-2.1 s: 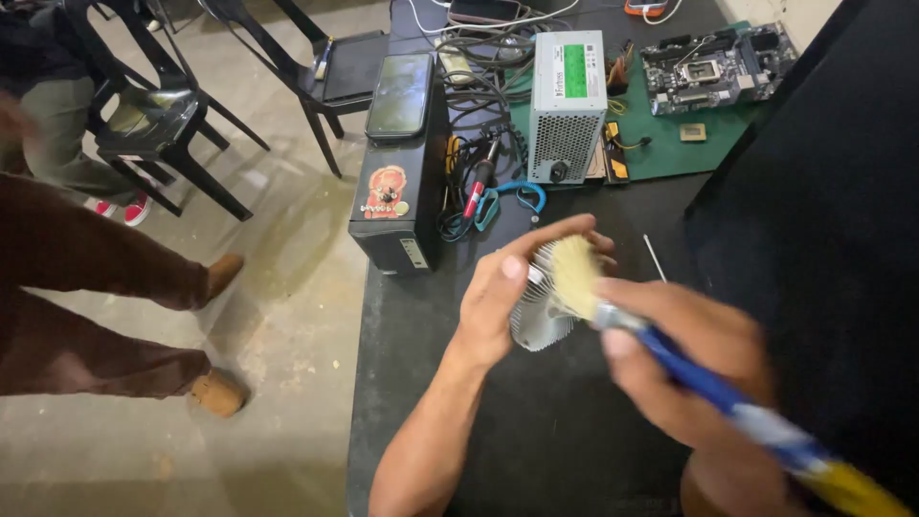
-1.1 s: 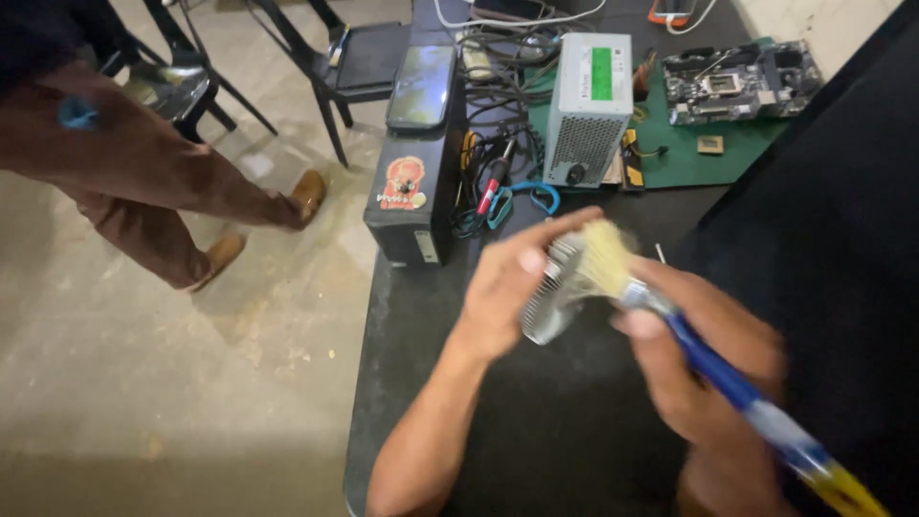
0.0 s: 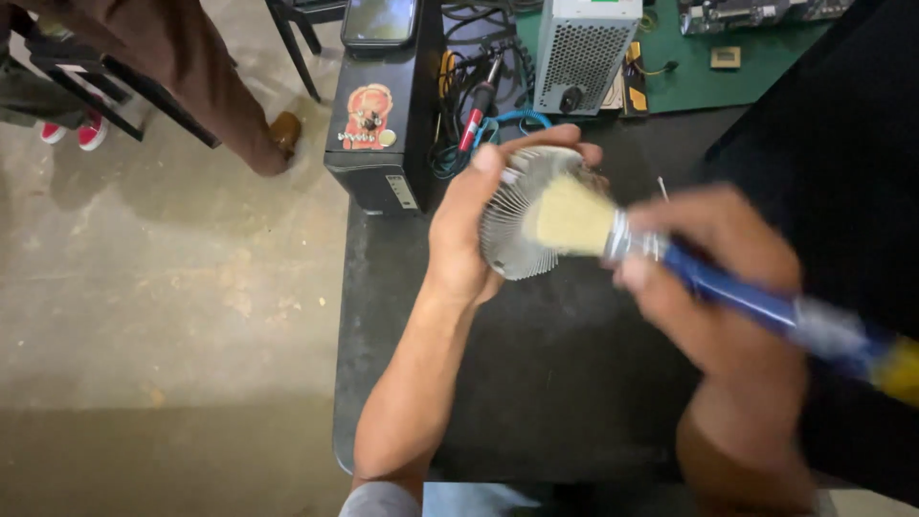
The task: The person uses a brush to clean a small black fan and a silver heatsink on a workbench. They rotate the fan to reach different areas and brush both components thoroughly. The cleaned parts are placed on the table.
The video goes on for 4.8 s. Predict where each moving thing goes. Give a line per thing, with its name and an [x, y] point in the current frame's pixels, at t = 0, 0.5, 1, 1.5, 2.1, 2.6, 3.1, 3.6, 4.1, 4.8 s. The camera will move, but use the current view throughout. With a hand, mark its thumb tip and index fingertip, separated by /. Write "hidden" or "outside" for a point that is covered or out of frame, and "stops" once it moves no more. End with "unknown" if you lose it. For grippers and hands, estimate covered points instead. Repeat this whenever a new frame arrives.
blue and yellow paintbrush: [732, 292] [718, 259] [724, 219] [774, 240] [818, 235] [627, 175] [675, 168] [674, 229] [766, 263] [719, 348]
round silver heatsink: [531, 211] [508, 186] [494, 188] [486, 231] [482, 257] [446, 264] stops
small black fan: hidden hidden [543, 202] [543, 202] [543, 202] [547, 204] [590, 171] [556, 165] [532, 195] [509, 201]
left hand: [493, 151]/[574, 137] [459, 125]/[532, 117] [473, 135]/[515, 120] [494, 269]/[468, 224] [509, 276]/[475, 208] [553, 243]/[512, 169] [637, 262]/[538, 75] [578, 252]/[497, 83] [566, 230]/[528, 80] [423, 266]/[504, 67]
right hand: [628, 260]/[634, 227] [623, 257]/[625, 217] [634, 204]/[638, 180] [665, 221]/[676, 194] [699, 206]/[708, 186] [599, 169]/[615, 149] [613, 160]/[609, 126] [610, 182]/[564, 186] [715, 182]/[720, 154] [626, 315]/[621, 296]

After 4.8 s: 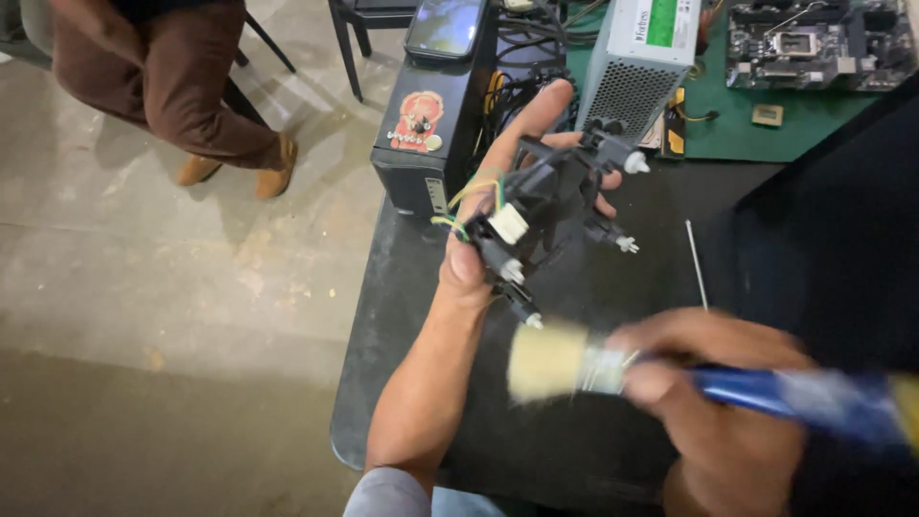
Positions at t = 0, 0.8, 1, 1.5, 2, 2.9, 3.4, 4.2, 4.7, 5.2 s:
blue and yellow paintbrush: [732, 386] [762, 355] [756, 322] [734, 419] [711, 338] [716, 306] [813, 320] [771, 334] [774, 297] [750, 325]
small black fan: [553, 213] [606, 235] [589, 224] [602, 248] [608, 224] [612, 218] [547, 193] [612, 250] [620, 244] [617, 237]
left hand: [466, 259]/[561, 92] [549, 304]/[610, 129] [485, 269]/[602, 161] [499, 270]/[637, 198] [596, 236]/[634, 175] [603, 204]/[637, 157] [452, 140]/[586, 136] [550, 173]/[629, 187] [588, 175]/[641, 199] [589, 170]/[621, 194]
right hand: [644, 340]/[640, 323] [674, 271]/[677, 294] [663, 293]/[654, 283] [591, 362]/[595, 339] [610, 336]/[610, 297] [642, 296]/[643, 273] [742, 275]/[754, 256] [717, 270]/[729, 227] [712, 254]/[751, 229] [680, 270]/[682, 245]

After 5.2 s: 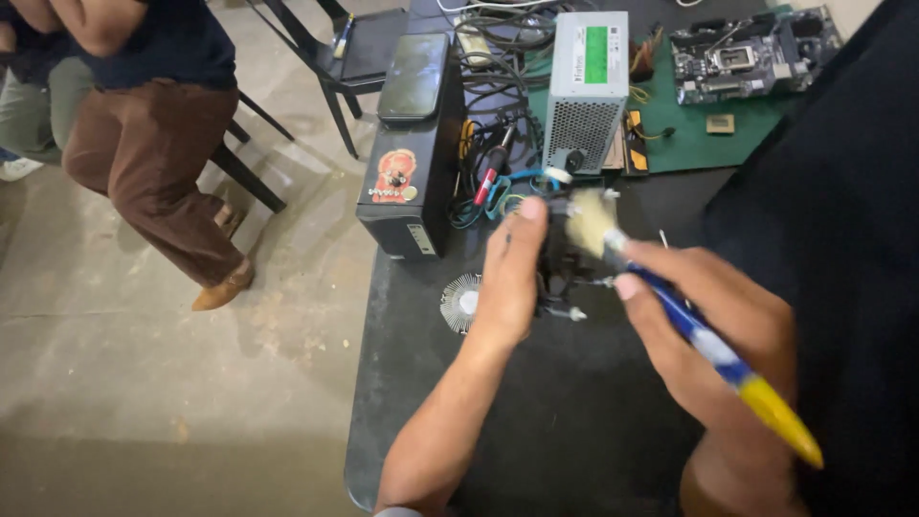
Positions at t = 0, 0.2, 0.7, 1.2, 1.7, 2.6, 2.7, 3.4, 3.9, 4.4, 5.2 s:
blue and yellow paintbrush: [686, 319] [712, 321] [733, 337] [716, 342] [742, 348] [714, 333] [719, 325] [713, 345] [725, 334] [713, 311] [712, 293]
small black fan: [567, 256] [565, 259] [537, 255] [534, 258] [503, 233] [551, 255] [552, 261] [555, 264] [557, 252] [543, 249] [549, 250]
left hand: [533, 201]/[572, 217] [552, 218]/[574, 209] [507, 217]/[564, 221] [490, 226]/[553, 191] [421, 183]/[535, 191] [477, 203]/[585, 211] [481, 201]/[565, 183] [484, 220]/[590, 206] [535, 232]/[571, 194] [524, 227]/[558, 189] [531, 238]/[557, 193]
right hand: [620, 277]/[618, 255] [642, 269]/[629, 262] [664, 294]/[639, 335] [639, 304]/[623, 349] [761, 368]/[697, 314] [723, 317]/[670, 293] [689, 301]/[664, 269] [663, 354]/[661, 300] [659, 275]/[646, 279] [661, 265]/[643, 266] [657, 250]/[635, 255]

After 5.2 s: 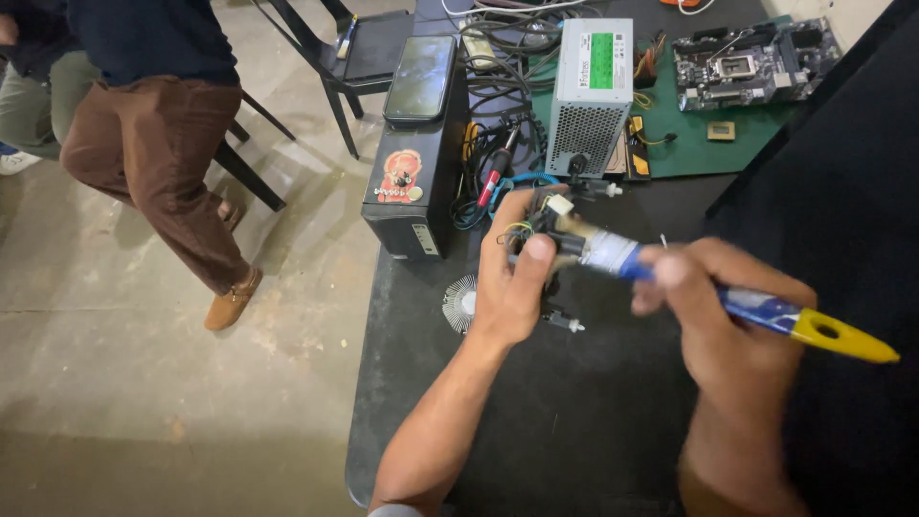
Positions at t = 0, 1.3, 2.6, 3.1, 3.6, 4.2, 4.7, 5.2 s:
blue and yellow paintbrush: [718, 296] [678, 283] [711, 290] [711, 312] [706, 329] [736, 333] [722, 326] [730, 279]
small black fan: [557, 251] [528, 242] [541, 260] [544, 255] [557, 261] [557, 264] [548, 257] [548, 260]
left hand: [540, 238]/[564, 195] [495, 211]/[535, 190] [503, 220]/[558, 204] [499, 215]/[557, 208] [517, 217]/[565, 206] [525, 214]/[580, 215] [513, 210]/[573, 209] [500, 208]/[563, 207]
right hand: [664, 253]/[642, 258] [640, 260]/[628, 246] [739, 258]/[692, 271] [667, 264]/[634, 281] [655, 275]/[623, 297] [704, 276]/[672, 285] [699, 273]/[648, 292] [728, 242]/[698, 240]

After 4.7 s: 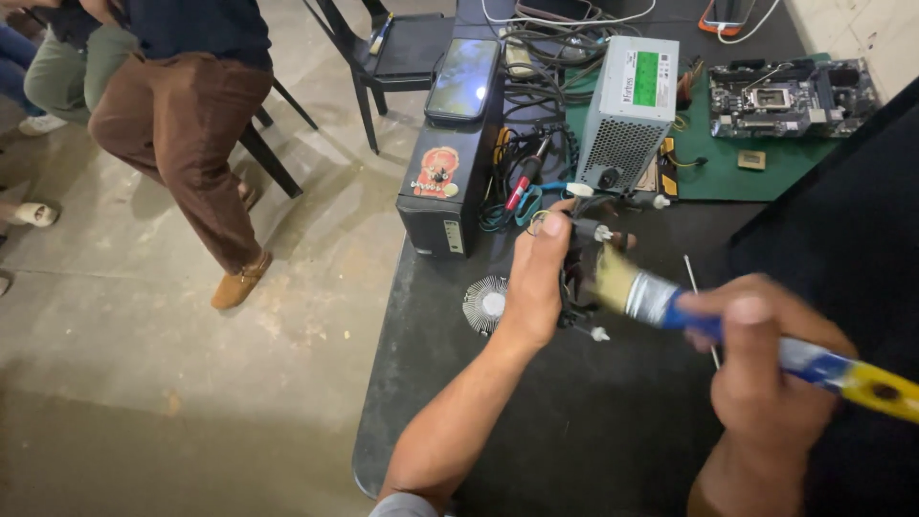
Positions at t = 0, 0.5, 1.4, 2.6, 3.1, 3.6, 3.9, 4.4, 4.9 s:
blue and yellow paintbrush: [761, 345] [771, 300] [768, 346] [671, 293] [653, 318] [737, 337] [734, 374] [790, 360] [788, 353]
small black fan: [589, 263] [588, 267] [594, 264] [586, 209] [539, 220] [543, 233] [546, 220] [563, 239] [585, 253]
left hand: [562, 214]/[615, 219] [547, 211]/[605, 216] [566, 217]/[619, 227] [527, 205]/[513, 167] [471, 200]/[549, 168] [486, 214]/[535, 173] [515, 248]/[501, 185] [550, 281]/[535, 190] [587, 319]/[580, 205]
right hand: [743, 291]/[685, 306] [773, 263]/[740, 260] [773, 298]/[729, 325] [647, 241]/[641, 218] [601, 298]/[594, 268] [725, 331]/[703, 278] [699, 325]/[662, 318] [782, 321]/[759, 303] [825, 331]/[759, 324]

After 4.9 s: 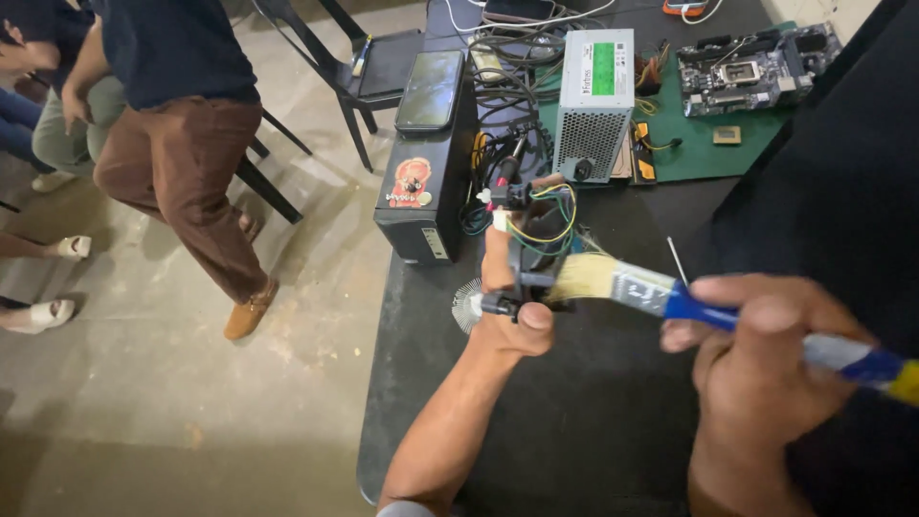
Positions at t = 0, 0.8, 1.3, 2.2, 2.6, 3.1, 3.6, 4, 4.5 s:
blue and yellow paintbrush: [740, 322] [723, 317] [723, 313] [695, 336] [690, 325] [715, 321] [717, 318] [695, 334] [693, 333]
small black fan: [537, 244] [538, 218] [534, 223] [514, 221] [518, 225] [541, 236] [536, 225] [533, 226] [528, 221]
left hand: [539, 307]/[533, 199] [536, 229]/[534, 205] [557, 254]/[542, 215] [492, 229]/[513, 203] [508, 238]/[524, 206] [533, 265]/[544, 211] [526, 250]/[529, 198] [514, 241]/[530, 199] [507, 233]/[534, 185]
right hand: [765, 296]/[716, 296] [684, 274]/[660, 294] [703, 264]/[668, 281] [666, 291]/[636, 294] [705, 315]/[687, 316] [758, 285]/[710, 307] [705, 265]/[700, 286] [674, 286]/[636, 296] [605, 316]/[606, 289]

